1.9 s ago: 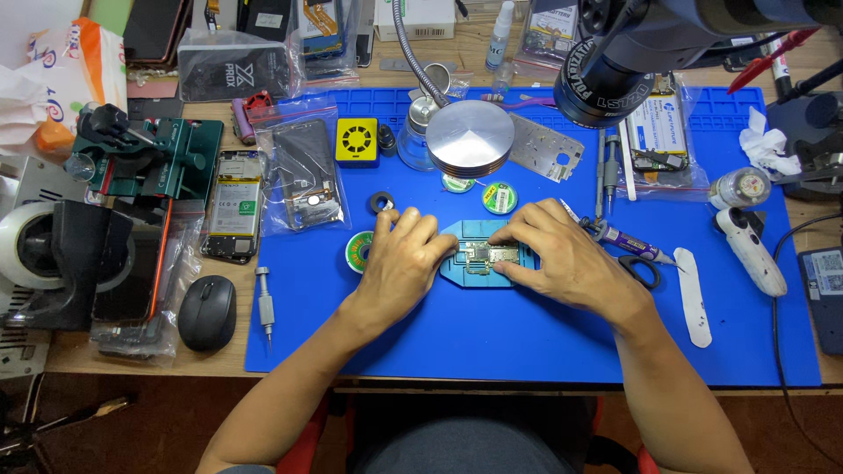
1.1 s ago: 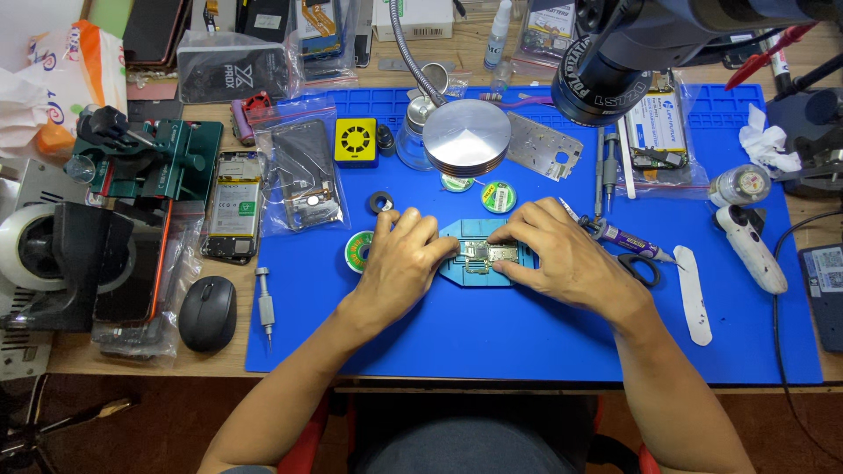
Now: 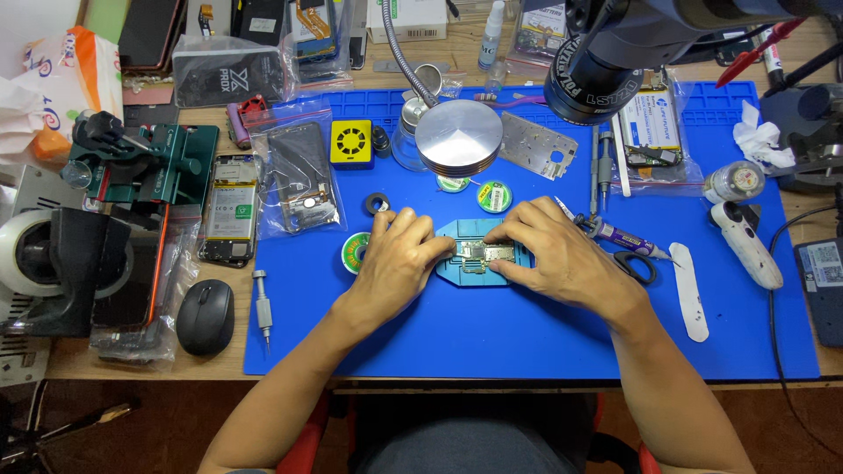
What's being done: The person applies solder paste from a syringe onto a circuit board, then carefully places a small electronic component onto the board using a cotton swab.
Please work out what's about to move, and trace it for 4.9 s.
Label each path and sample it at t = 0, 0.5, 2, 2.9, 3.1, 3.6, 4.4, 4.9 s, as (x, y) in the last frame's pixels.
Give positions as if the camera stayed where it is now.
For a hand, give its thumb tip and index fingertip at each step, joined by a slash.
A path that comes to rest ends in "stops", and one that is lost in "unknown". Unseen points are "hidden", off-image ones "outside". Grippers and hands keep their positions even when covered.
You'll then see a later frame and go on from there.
small electronic component: hidden hidden (428, 261) (429, 259) (427, 257) (473, 229) (470, 201) (459, 208)
left hand: (451, 248)/(448, 248) (449, 244)/(446, 244) (441, 279)/(440, 212) (426, 266)/(419, 258) (425, 261)/(418, 254) (471, 231)/(462, 222) (464, 208)/(460, 198) (455, 211)/(450, 204)
right hand: (494, 267)/(492, 243) (493, 268)/(492, 243) (511, 236)/(509, 205) (489, 290)/(493, 228) (488, 291)/(493, 227) (484, 240)/(487, 220) (478, 206)/(481, 195) (489, 237)/(490, 209)

